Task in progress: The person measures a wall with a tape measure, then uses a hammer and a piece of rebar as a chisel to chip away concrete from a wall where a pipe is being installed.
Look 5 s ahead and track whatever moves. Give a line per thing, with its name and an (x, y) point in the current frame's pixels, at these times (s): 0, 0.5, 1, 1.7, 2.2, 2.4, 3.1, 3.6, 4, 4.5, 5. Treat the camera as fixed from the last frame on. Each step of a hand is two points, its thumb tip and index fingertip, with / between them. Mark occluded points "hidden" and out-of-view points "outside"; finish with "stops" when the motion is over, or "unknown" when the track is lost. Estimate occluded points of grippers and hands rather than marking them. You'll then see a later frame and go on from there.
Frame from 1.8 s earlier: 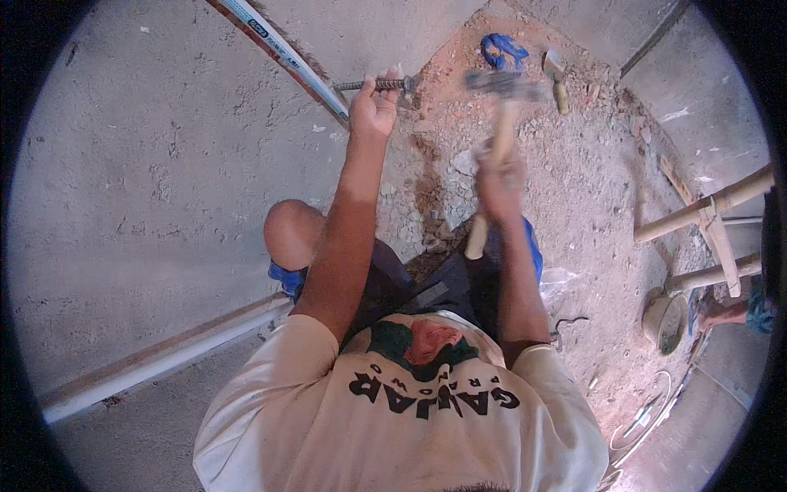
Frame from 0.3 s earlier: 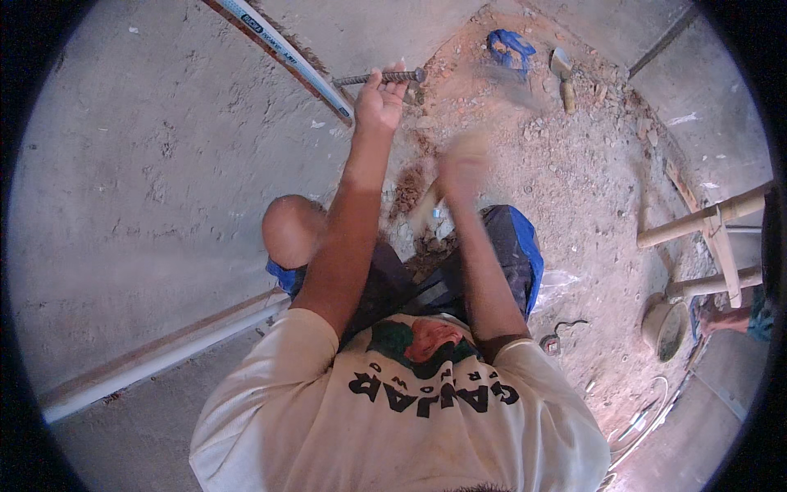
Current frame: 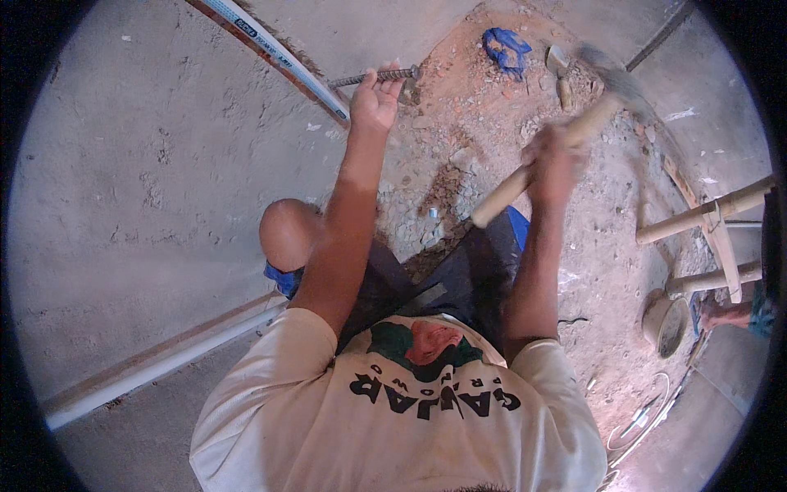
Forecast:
wooden-handled hammer: (573, 133) (549, 123) (515, 133) (588, 131) (577, 116) (507, 125) (498, 162) (596, 188) (483, 127) (440, 140) (485, 174)
short rebar chisel: (374, 77) (371, 79) (367, 81) (369, 80) (366, 79) (374, 76) (363, 104) (347, 91) (350, 88) (349, 86) (358, 124)
left hand: (363, 72)/(374, 69) (365, 72)/(374, 71) (365, 76)/(369, 73) (366, 73)/(374, 71) (362, 74)/(372, 71) (367, 74)/(376, 72) (355, 96)/(364, 96) (329, 83)/(341, 80) (333, 84)/(343, 82) (334, 87)/(345, 84) (354, 115)/(366, 114)
right hand: (544, 127)/(541, 130) (522, 125)/(525, 126) (499, 138)/(501, 141) (567, 110)/(560, 110) (546, 106)/(548, 108) (495, 121)/(501, 117) (475, 185)/(484, 178) (506, 174)/(526, 164) (452, 152)/(464, 142) (430, 176)/(440, 157) (461, 206)/(468, 195)

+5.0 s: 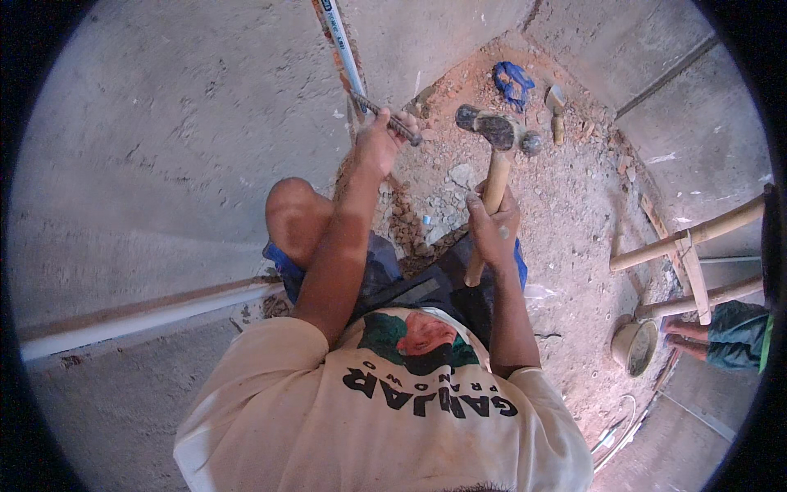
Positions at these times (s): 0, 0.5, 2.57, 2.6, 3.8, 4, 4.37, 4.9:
wooden-handled hammer: (497, 176) (583, 156) (411, 166) (414, 161) (455, 165) (474, 184) (475, 216) (450, 226)
short rebar chisel: (386, 118) (374, 101) (373, 118) (367, 114) (376, 128) (397, 147) (427, 176) hidden
left hand: (385, 109)/(395, 111) (367, 93)/(373, 92) (361, 100)/(371, 101) (359, 97)/(370, 98) (372, 115)/(380, 120) (404, 140)/(410, 148) (436, 177)/(434, 182) (450, 187)/(446, 187)
right hand: (473, 200)/(479, 192) (538, 160)/(548, 156) (418, 191)/(424, 175) (419, 192)/(425, 175) (435, 181)/(445, 169) (458, 197)/(464, 193) (464, 215)/(465, 218) (450, 224)/(465, 219)

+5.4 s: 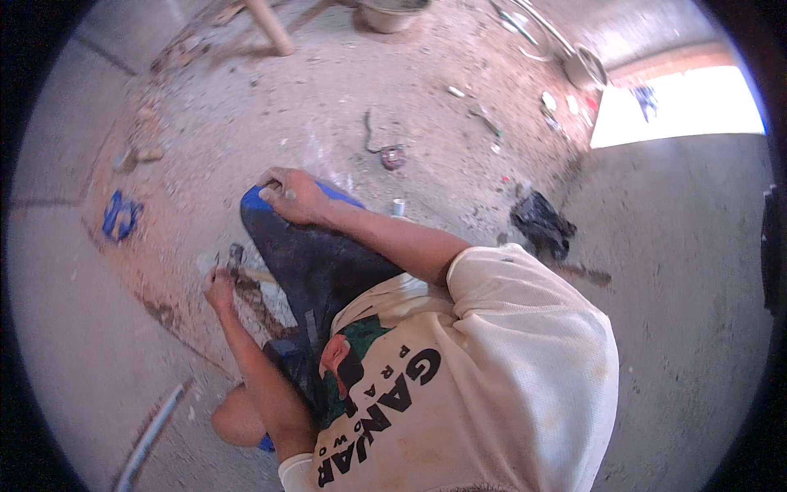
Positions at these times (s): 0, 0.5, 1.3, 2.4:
left hand: (220, 267)/(221, 265) (213, 240)/(215, 237) (267, 284)/(255, 273) outside
right hand: (268, 196)/(268, 186) (376, 182)/(379, 177) (558, 246)/(555, 254) (677, 180)/(668, 187)

